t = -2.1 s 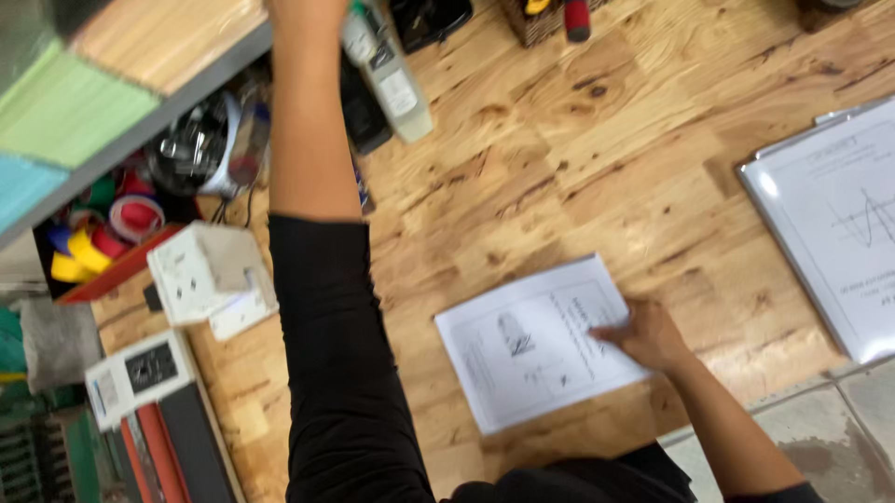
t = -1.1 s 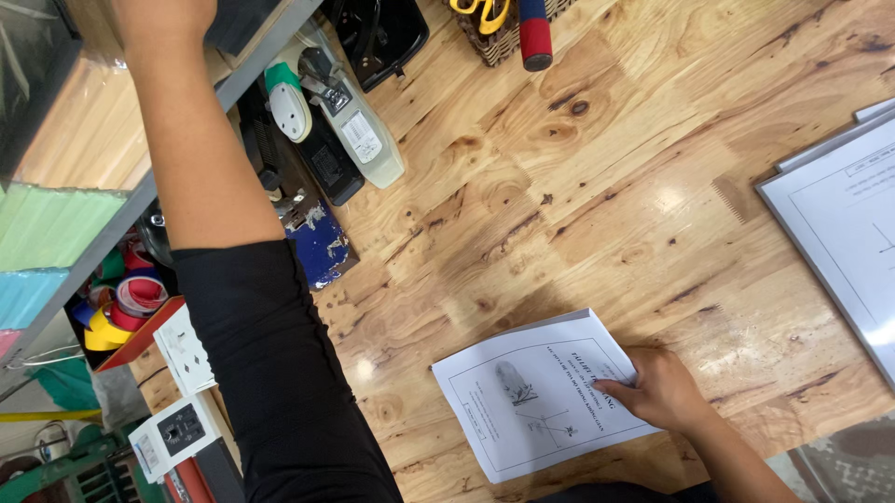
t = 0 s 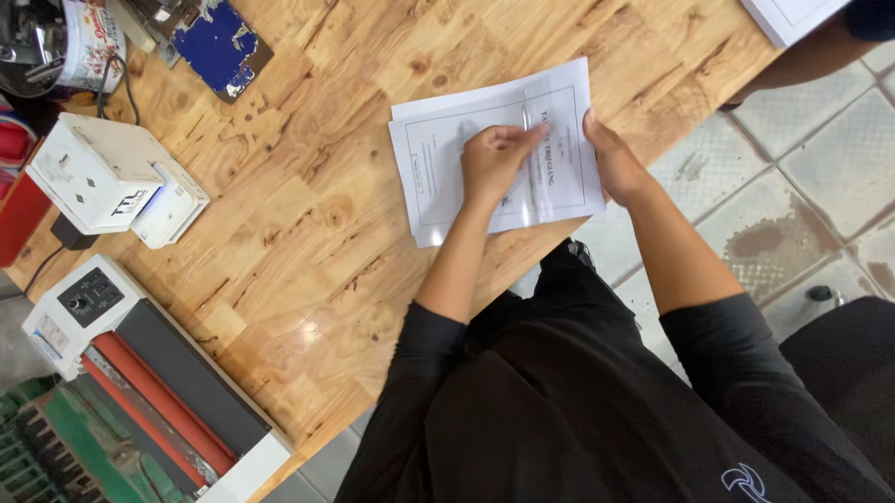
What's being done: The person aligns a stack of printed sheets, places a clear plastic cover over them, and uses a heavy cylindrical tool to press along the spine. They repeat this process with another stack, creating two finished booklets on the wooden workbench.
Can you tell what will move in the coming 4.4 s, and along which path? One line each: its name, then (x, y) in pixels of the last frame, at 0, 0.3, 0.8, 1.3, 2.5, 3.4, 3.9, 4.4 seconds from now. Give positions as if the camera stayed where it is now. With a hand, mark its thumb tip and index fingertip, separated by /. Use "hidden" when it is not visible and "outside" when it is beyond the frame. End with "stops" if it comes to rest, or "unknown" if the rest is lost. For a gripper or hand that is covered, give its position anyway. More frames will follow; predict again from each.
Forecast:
printed paper stack (booklet): (496, 151) (488, 157) (498, 200) (386, 207) (369, 195) (376, 204) (374, 210) (361, 232)
clear plastic cover sheet: (510, 168) (343, 224) (375, 254) (384, 208) (375, 201) (380, 208) (377, 214) (364, 235)
left hand: (543, 130)/(525, 132) (323, 214)/(290, 193) (326, 262)/(317, 252) (321, 242)/(309, 231) (314, 277)/(293, 281) (336, 270)/(298, 259) (347, 278)/(315, 269) (340, 283)/(305, 284)
right hand: (574, 115)/(558, 113) (541, 159)/(553, 132) (533, 203)/(534, 159) (446, 192)/(444, 167) (432, 176)/(436, 163) (419, 192)/(405, 153) (431, 186)/(430, 154) (428, 180)/(421, 132)

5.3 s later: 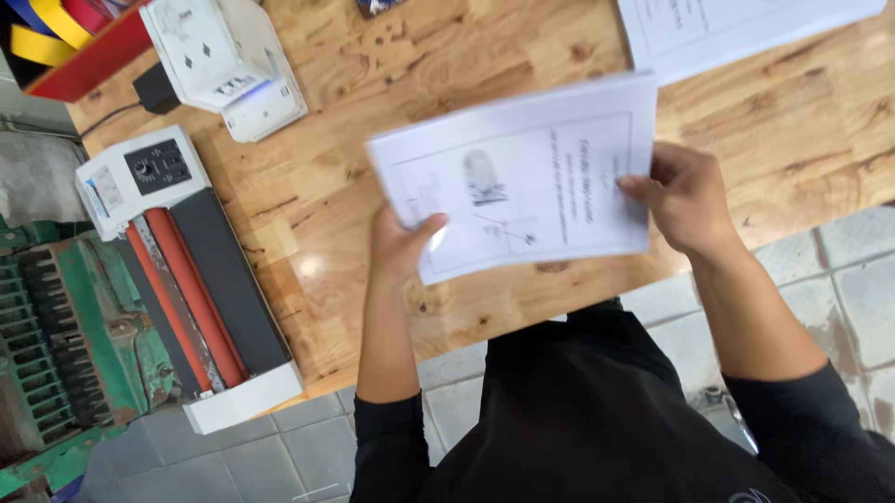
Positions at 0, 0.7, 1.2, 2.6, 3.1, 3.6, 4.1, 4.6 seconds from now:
printed paper stack (booklet): (517, 179) (592, 190) (634, 205) (529, 226) (526, 221) (513, 220) (497, 237) (491, 232)
clear plastic cover sheet: (517, 182) (592, 190) (634, 205) (531, 230) (527, 224) (514, 224) (499, 240) (493, 236)
blue heavy-duty stapler with red-tipped lever: (378, 6) outside outside (443, 143) stops
left hand: (445, 216)/(434, 197) outside (477, 37)/(383, 39) (444, 275)/(407, 256) (438, 275)/(384, 250) (432, 275)/(409, 271) stops
right hand: (625, 184)/(624, 165) (684, 190)/(681, 176) (722, 208)/(717, 191) (588, 203)/(592, 165) (584, 196)/(615, 162) (582, 191)/(601, 163) (574, 201)/(583, 160) (573, 194)/(590, 158)

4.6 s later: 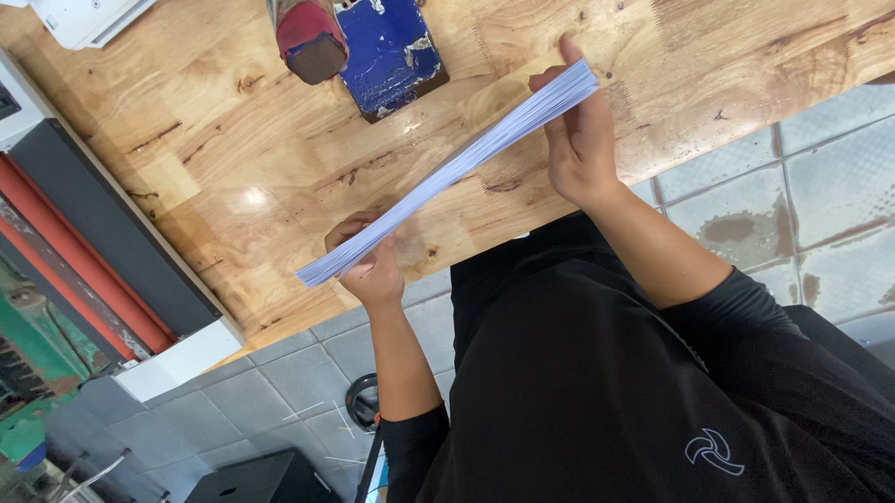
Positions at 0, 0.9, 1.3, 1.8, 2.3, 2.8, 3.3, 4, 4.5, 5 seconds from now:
printed paper stack (booklet): (450, 170) (445, 172) (442, 171) (446, 170) (419, 145) (438, 177) (439, 175) (441, 174) (444, 169) (405, 44)
clear plastic cover sheet: (453, 175) (448, 176) (445, 176) (449, 175) (424, 154) (441, 182) (443, 180) (445, 179) (447, 174) (405, 44)
left hand: (392, 227)/(359, 225) (391, 227)/(360, 226) (391, 225)/(364, 230) (393, 223)/(371, 227) (374, 225)/(353, 212) (383, 232)/(360, 233) (385, 229)/(362, 227) (389, 227)/(367, 229) (384, 225)/(363, 223) (349, 133)/(333, 114)
right hand: (546, 104)/(566, 50) (544, 113)/(560, 53) (541, 116)/(539, 65) (543, 109)/(556, 47) (550, 111)/(547, 79) (545, 111)/(552, 57) (542, 110)/(558, 54) (538, 111)/(550, 53) (540, 105)/(539, 68) (515, 8)/outside

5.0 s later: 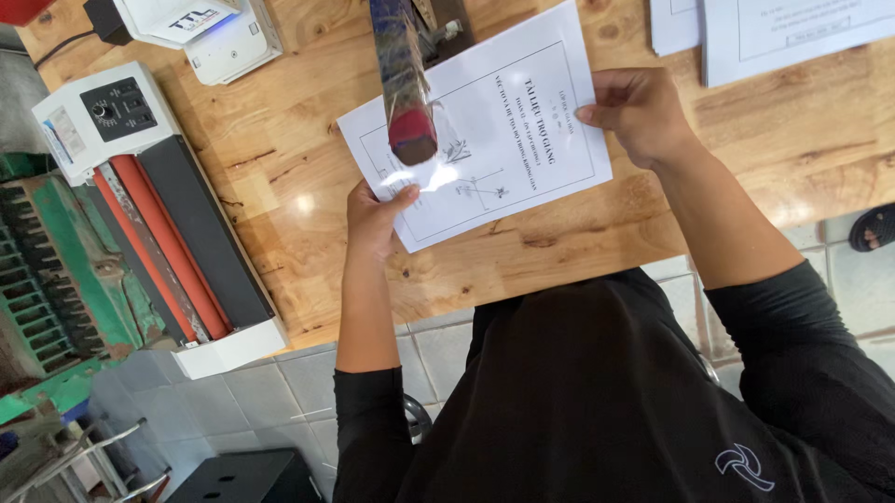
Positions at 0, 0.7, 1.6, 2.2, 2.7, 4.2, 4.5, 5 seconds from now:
printed paper stack (booklet): (478, 129) (499, 100) (505, 105) (520, 98) (519, 96) (436, 186) (426, 191) (421, 183)
clear plastic cover sheet: (478, 129) (499, 100) (505, 105) (520, 98) (519, 96) (436, 186) (426, 191) (421, 183)
blue heavy-duty stapler with red-tipped lever: (415, 56) (415, 56) (415, 56) (438, 21) (434, 25) (289, 258) stops
left hand: (417, 192)/(406, 173) (407, 153)/(398, 144) (325, 91)/(318, 85) (445, 64)/outside (445, 71)/(385, 32) (354, 207)/(345, 196) (365, 215)/(354, 192) (365, 207)/(349, 185)
right hand: (579, 114)/(573, 90) (578, 78)/(574, 63) (592, 76)/(588, 58) (602, 66)/(591, 50) (599, 67)/(590, 49) (541, 169)/(535, 147) (512, 172)/(515, 145) (513, 162)/(512, 150)

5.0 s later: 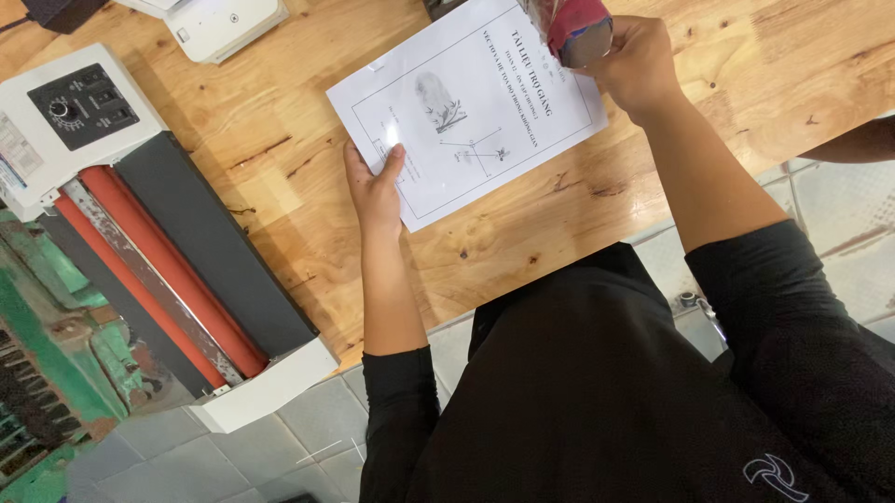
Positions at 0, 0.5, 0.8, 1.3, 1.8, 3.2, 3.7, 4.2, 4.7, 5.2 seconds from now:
printed paper stack (booklet): (468, 106) (463, 110) (460, 111) (456, 109) (455, 109) (461, 116) (463, 116) (461, 117) (433, 113) (463, 107)
clear plastic cover sheet: (468, 106) (463, 110) (460, 111) (456, 109) (455, 109) (461, 116) (463, 116) (461, 117) (433, 113) (463, 107)
blue heavy-duty stapler with red-tipped lever: (552, 20) (552, 20) (552, 20) (552, 20) (552, 20) hidden hidden hidden (495, 20) outside
right hand: (578, 65)/(578, 50) (569, 72)/(580, 34) (573, 70)/(572, 49) (577, 68)/(574, 60) (607, 16)/(598, 10) unknown

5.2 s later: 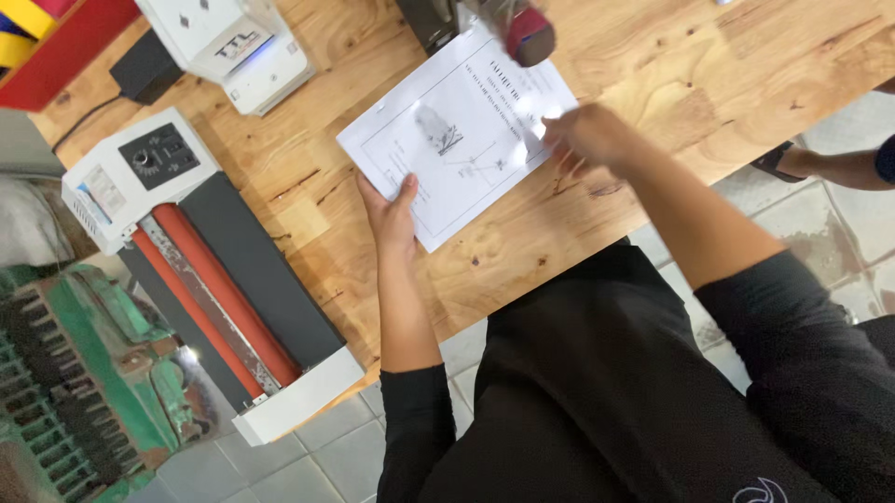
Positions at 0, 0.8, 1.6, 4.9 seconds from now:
printed paper stack (booklet): (456, 133) outside outside hidden
clear plastic cover sheet: (456, 133) outside outside hidden
left hand: (411, 175)/(375, 154) (739, 113)/(797, 60) outside outside
right hand: (544, 112)/(547, 135) outside outside outside

